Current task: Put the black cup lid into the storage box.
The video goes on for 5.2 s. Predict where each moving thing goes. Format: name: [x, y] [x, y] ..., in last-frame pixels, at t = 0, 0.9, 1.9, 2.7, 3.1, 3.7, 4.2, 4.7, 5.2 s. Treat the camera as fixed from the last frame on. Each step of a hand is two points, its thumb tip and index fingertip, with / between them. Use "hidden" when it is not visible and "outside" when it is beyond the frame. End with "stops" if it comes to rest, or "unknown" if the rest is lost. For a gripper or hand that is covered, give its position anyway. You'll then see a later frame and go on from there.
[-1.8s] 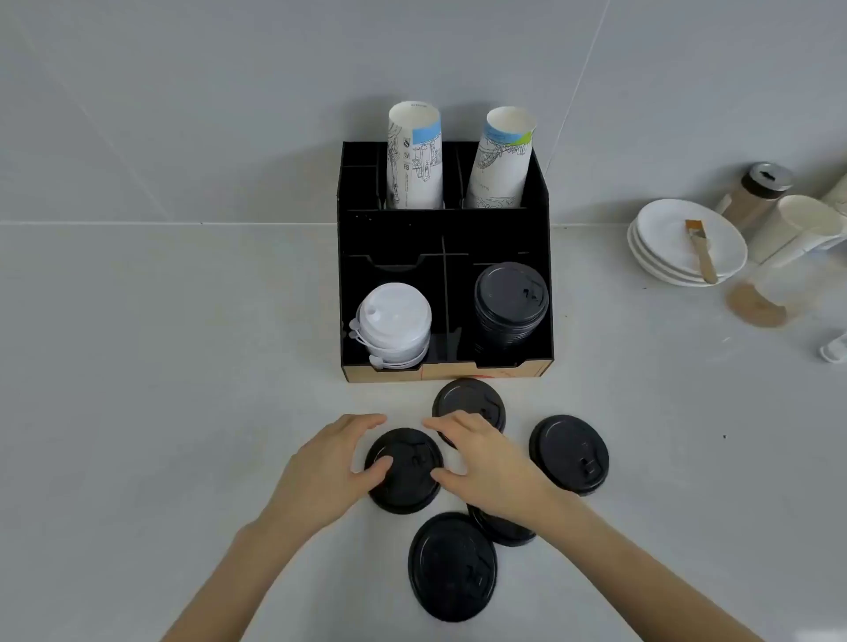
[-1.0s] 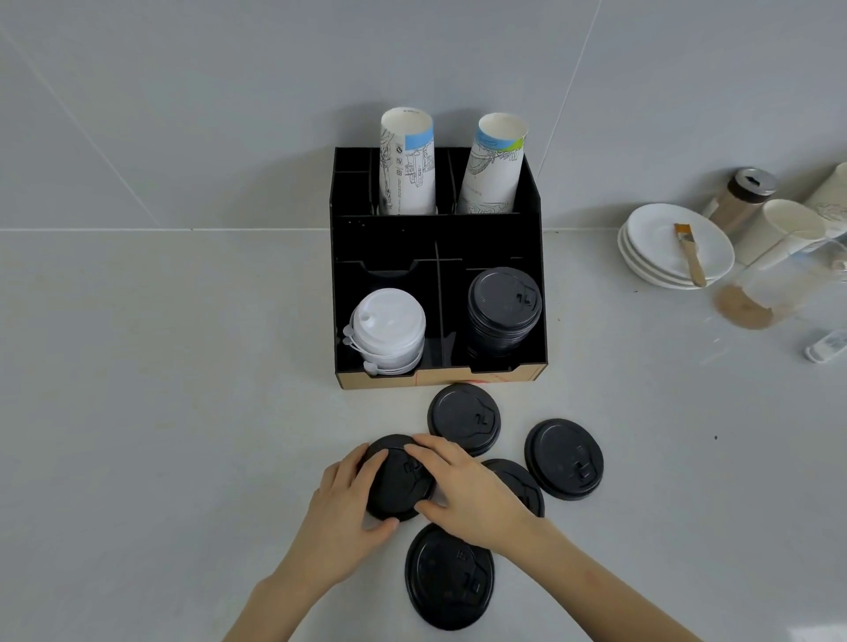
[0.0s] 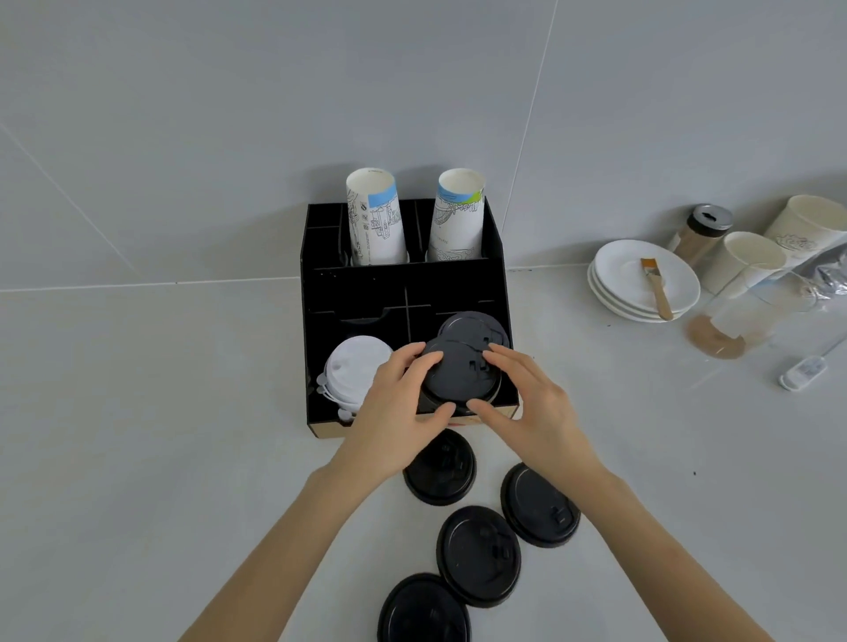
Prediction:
black cup lid: [458, 375] [475, 340] [473, 342] [473, 342] [473, 342] hidden hidden hidden hidden
black cup lid: [439, 467] [439, 467] [439, 467] [443, 466] [447, 442] [475, 345] stops
left hand: [452, 395]/[440, 339] [468, 359]/[461, 318] [428, 463]/[428, 419] [434, 488]/[423, 433] [442, 464]/[429, 413] [468, 371]/[456, 326] [466, 358]/[456, 322] [457, 377]/[450, 344] [471, 532]/[466, 470]
right hand: [470, 398]/[480, 347] [481, 367]/[496, 328] [463, 465]/[463, 418] [461, 485]/[459, 438] [467, 465]/[468, 412] [496, 373]/[499, 327] [496, 362]/[497, 324] [503, 373]/[504, 329] [503, 516]/[501, 464]

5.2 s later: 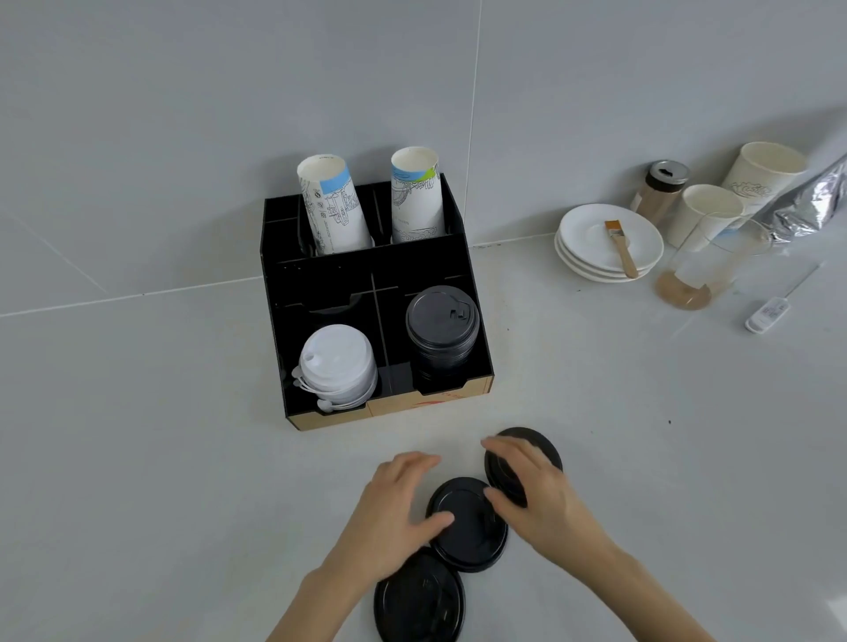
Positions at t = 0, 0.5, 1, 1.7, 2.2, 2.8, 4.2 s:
black cup lid: [467, 524] [466, 525] [463, 498] [450, 335] [442, 311] stops
left hand: [454, 500]/[445, 442] [467, 544]/[456, 470] [462, 515]/[451, 446] [442, 357]/[427, 301] [435, 329]/[424, 282] [436, 337]/[427, 289] [510, 486]/[504, 417]
right hand: [483, 481]/[478, 432] [478, 551]/[468, 480] [471, 520]/[470, 452] [458, 356]/[463, 299] [448, 327]/[457, 280] [449, 338]/[463, 293] [527, 499]/[547, 435]

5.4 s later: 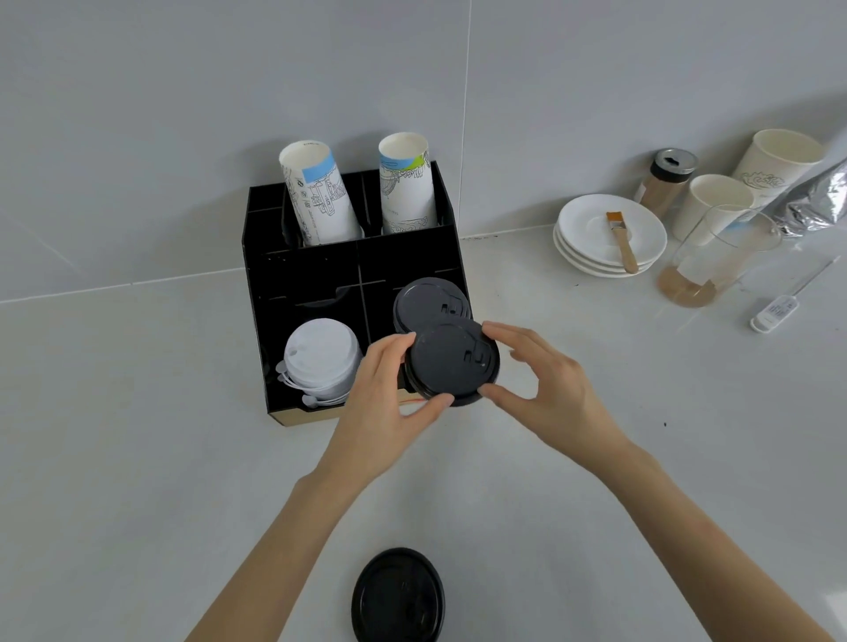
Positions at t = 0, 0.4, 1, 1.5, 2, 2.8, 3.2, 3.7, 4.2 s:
black cup lid: [453, 361] [434, 306] [433, 308] [430, 310] stops
black cup lid: [397, 600] [397, 600] [397, 600] [397, 600] [397, 600] [397, 600] [407, 592] [408, 577] [416, 501]
left hand: [451, 393]/[422, 329] [434, 337]/[402, 286] [433, 332]/[402, 287] [428, 333]/[399, 290] [427, 336]/[400, 285] [388, 540]/[370, 469] outside/[379, 531] outside/[384, 533] [397, 576]/[389, 462]
right hand: [480, 384]/[479, 325] [464, 325]/[460, 276] [458, 325]/[455, 283] [450, 332]/[453, 287] [449, 332]/[451, 285] [416, 530]/[414, 453] [410, 641]/[395, 535] [412, 622]/[399, 533] [427, 543]/[414, 468]

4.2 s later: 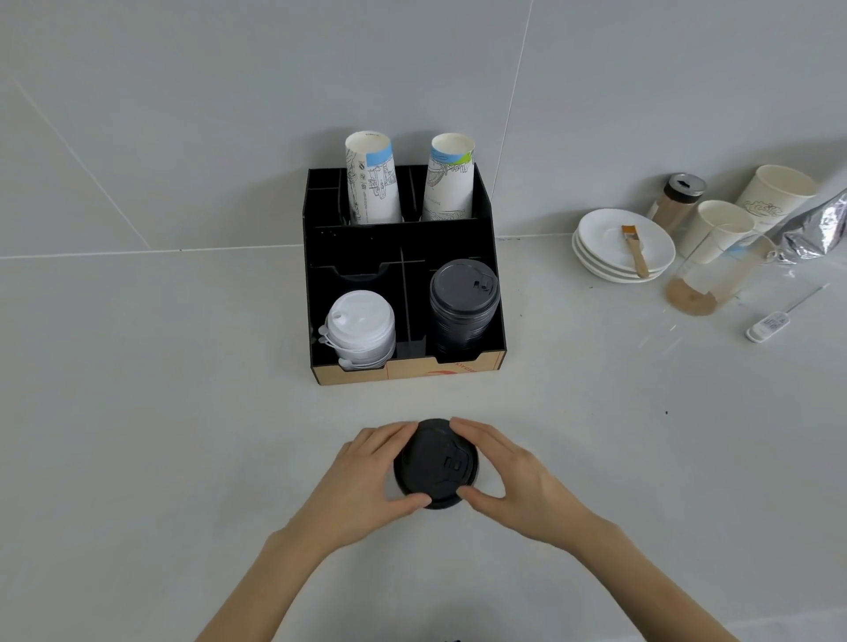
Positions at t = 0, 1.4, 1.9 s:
black cup lid: [435, 463] [465, 297] [466, 300]
left hand: [434, 498]/[424, 411] [466, 299]/[454, 256] [464, 307]/[455, 261]
right hand: [456, 481]/[448, 416] [483, 304]/[485, 266] [482, 309]/[486, 272]

